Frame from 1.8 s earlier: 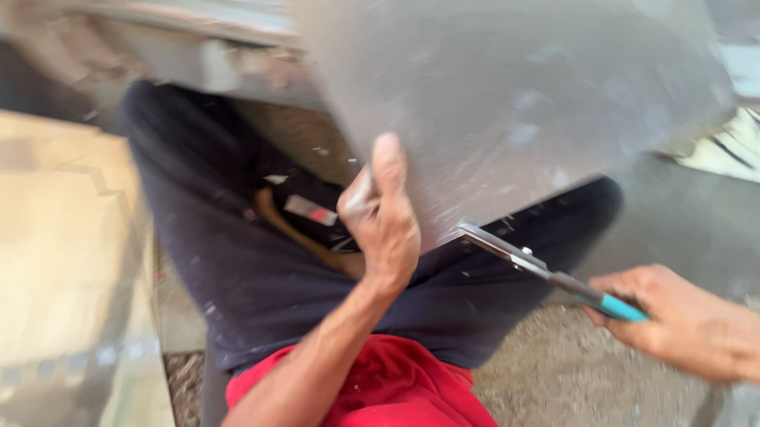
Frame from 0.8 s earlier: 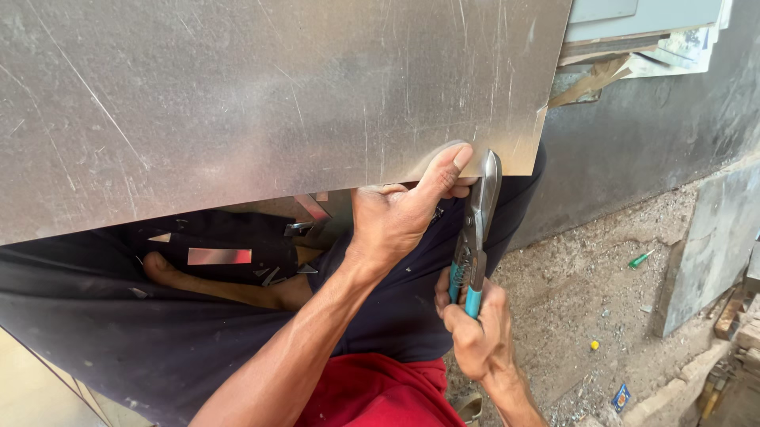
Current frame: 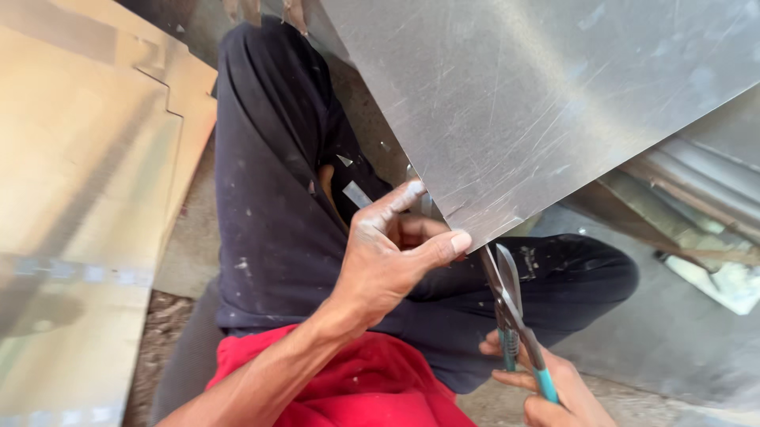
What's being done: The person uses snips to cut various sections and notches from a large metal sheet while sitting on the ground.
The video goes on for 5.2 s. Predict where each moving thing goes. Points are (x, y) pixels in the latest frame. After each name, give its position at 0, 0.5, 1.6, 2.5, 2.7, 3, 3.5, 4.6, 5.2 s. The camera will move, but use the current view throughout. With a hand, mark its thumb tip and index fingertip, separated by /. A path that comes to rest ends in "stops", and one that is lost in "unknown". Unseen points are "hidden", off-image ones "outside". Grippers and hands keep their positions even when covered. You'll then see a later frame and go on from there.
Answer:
teal-handled tin snips: (514, 318) (508, 299) (495, 310) (554, 308) (556, 306) (557, 297) (535, 323) (477, 275) (396, 235)
large metal sheet: (522, 95) (503, 113) (547, 90) (528, 72) (520, 71) (501, 78) (497, 37) outside (483, 36)
left hand: (459, 240)/(435, 180) (451, 243)/(441, 188) (462, 236)/(456, 234) (605, 242)/(602, 242) (603, 246)/(602, 246) (595, 241)/(596, 238) (614, 245)/(594, 230) outside/(243, 2) (343, 133)/(357, 130)
right hand: (538, 406)/(505, 329) (542, 391)/(506, 306) (497, 364)/(487, 356) (507, 352)/(510, 298) (511, 347)/(511, 299) (514, 341)/(510, 310) (519, 358)/(519, 346) (450, 322)/(438, 308) (399, 311)/(373, 276)

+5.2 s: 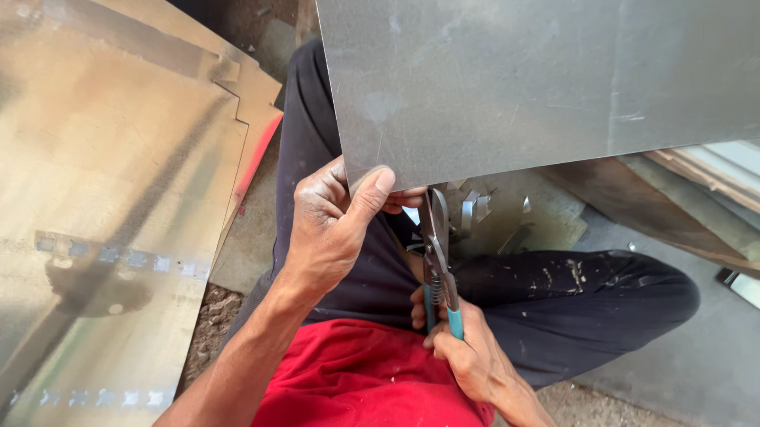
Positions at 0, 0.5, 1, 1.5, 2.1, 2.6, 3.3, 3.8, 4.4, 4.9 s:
teal-handled tin snips: (438, 263) (443, 244) (484, 268) (531, 330) (525, 318) (541, 308) (488, 309) (535, 297) (459, 267) (469, 256)
large metal sheet: (522, 83) (503, 91) (476, 91) (508, 161) (483, 157) (490, 144) (506, 94) (502, 96) (459, 112) (470, 115)
left hand: (386, 174)/(400, 169) (384, 171)/(398, 176) (415, 150)/(394, 198) (566, 265)/(567, 258) (541, 269)/(545, 255) (550, 267)/(553, 264) (490, 250)/(466, 211) (455, 227)/(452, 208) (381, 240)/(354, 172) (382, 239)/(364, 174)
right hand: (438, 340)/(414, 302) (446, 311)/(431, 297) (497, 333)/(474, 313) (501, 389)/(492, 327) (490, 354)/(479, 339) (506, 342)/(494, 323) (500, 358)/(496, 347) (527, 346)/(515, 336) (494, 346)/(446, 278) (492, 315)/(487, 306)

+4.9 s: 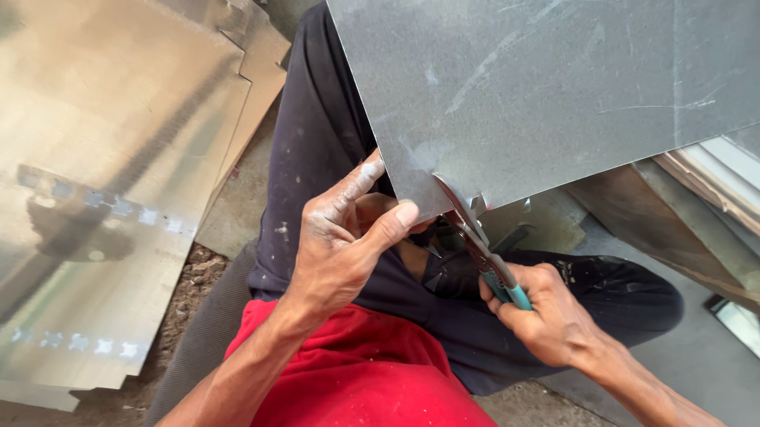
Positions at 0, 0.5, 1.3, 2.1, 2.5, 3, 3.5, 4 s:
teal-handled tin snips: (480, 247) (469, 264) (499, 298) (547, 320) (553, 317) (542, 315) (519, 316) (464, 279)
large metal sheet: (522, 89) (526, 100) (565, 78) (584, 120) (587, 131) (569, 127) (597, 143) (639, 139)
left hand: (411, 212)/(396, 144) (454, 209)/(445, 151) (476, 203)/(493, 153) (583, 249)/(588, 256) (598, 260)/(599, 263) (593, 254)/(590, 246) (427, 163)/(426, 150) (444, 204)/(414, 182)
right hand: (499, 308)/(493, 299) (461, 344)/(447, 270) (476, 362)/(462, 351) (516, 374)/(504, 323) (517, 363)/(503, 344) (510, 361)/(504, 336) (484, 368)/(473, 331) (465, 356)/(449, 324)

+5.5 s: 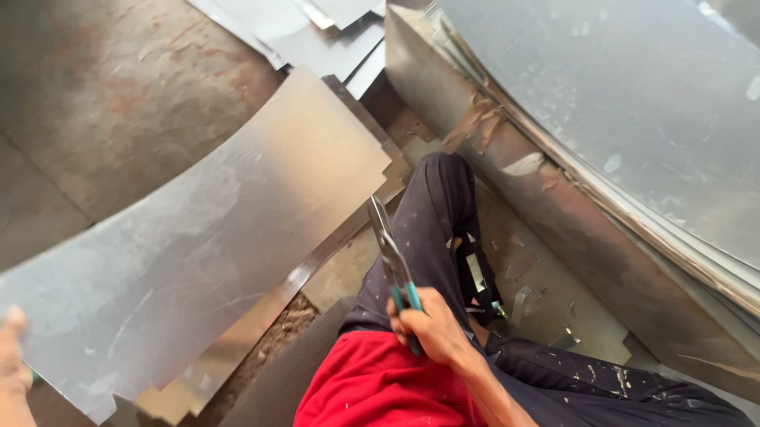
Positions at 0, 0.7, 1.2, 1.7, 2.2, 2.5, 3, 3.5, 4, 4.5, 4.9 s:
teal-handled tin snips: (395, 270) (457, 283) (440, 229) (436, 226) (507, 352) (499, 363) (502, 326) (516, 341) (552, 388) (580, 363) (578, 367)
large metal sheet: (208, 243) (283, 158) stops
large metal sheet: (629, 107) (565, 67) (543, 101) (523, 129) (566, 112) (621, 199) (666, 253) (682, 277) (541, 183) (529, 197) (522, 203)
left hand: (325, 185)/(322, 165) outside/(362, 10) (366, 158)/(367, 145) (363, 168)/(328, 156) (435, 45)/(423, 86) (547, 214)/(524, 243) (518, 226)/(525, 227) (561, 174)/(542, 200) (611, 282)/(607, 296) (620, 289)/(624, 302) (616, 293)/(622, 303)
right hand: (407, 320)/(395, 319) (451, 333)/(438, 316) (458, 280)/(433, 254) (469, 260)/(459, 257) (494, 400)/(484, 391) (481, 413)/(472, 407) (459, 367)/(457, 344) (476, 372)/(470, 362) (492, 398)/(504, 372) (519, 379)/(524, 364) (521, 378)/(515, 369)

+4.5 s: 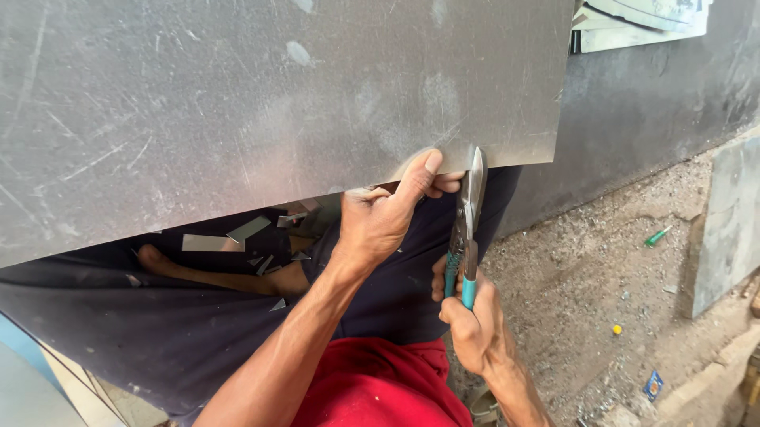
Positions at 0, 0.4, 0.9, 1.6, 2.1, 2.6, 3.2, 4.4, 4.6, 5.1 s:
teal-handled tin snips: (467, 228) (469, 230) (407, 278) (356, 291) (346, 289) (364, 285) (357, 277) (448, 231) (448, 225) (439, 239)
large metal sheet: (273, 101) (268, 111) (137, 129) (146, 172) (164, 161) (188, 154) (179, 134) (274, 115) (274, 110) (232, 107)
small metal offcut strip: hidden hidden hidden (202, 304) (223, 303) (248, 303) (226, 304) hidden hidden hidden
left hand: (432, 162)/(444, 155) (432, 165)/(443, 154) (207, 315)/(191, 299) (214, 324)/(221, 316) (235, 321)/(243, 321) (259, 319)/(262, 319) (258, 330)/(231, 328) (444, 175)/(437, 166) (441, 173)/(436, 168) (431, 171)/(422, 160)
right hand: (450, 305)/(439, 277) (450, 296)/(439, 290) (443, 342)/(406, 308) (402, 354)/(361, 298) (384, 350)/(376, 332) (412, 352)/(394, 321) (393, 315)/(390, 307) (428, 298)/(411, 261) (428, 291)/(421, 273) (421, 304)/(407, 291)

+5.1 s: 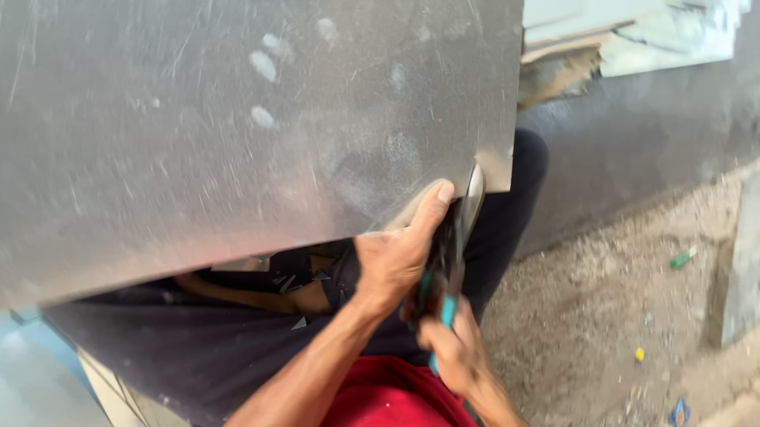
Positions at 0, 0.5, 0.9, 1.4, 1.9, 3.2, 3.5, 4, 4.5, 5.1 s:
teal-handled tin snips: (451, 261) (445, 262) (449, 253) (457, 296) (436, 277) (508, 249) (461, 250) (433, 250) (434, 263) (279, 309)
large metal sheet: (255, 130) (207, 139) (211, 145) (178, 135) (164, 127) (208, 133) (186, 161) (168, 147) (130, 46) (107, 137)
left hand: (444, 195)/(436, 183) (415, 209)/(410, 192) (412, 212)/(407, 193) (440, 219)/(417, 185) (326, 280)/(307, 277) (354, 296)/(332, 258) (307, 298)/(284, 263) (319, 306)/(293, 273) (334, 259)/(318, 212) (102, 342)/(111, 316)
right hand: (432, 326)/(418, 312) (437, 341)/(425, 281) (439, 322)/(432, 317) (457, 341)/(445, 330) (449, 328)/(433, 320) (553, 298)/(513, 266) (529, 299)/(496, 264) (489, 275)/(499, 277) (439, 285)/(435, 285) (326, 375)/(296, 358)

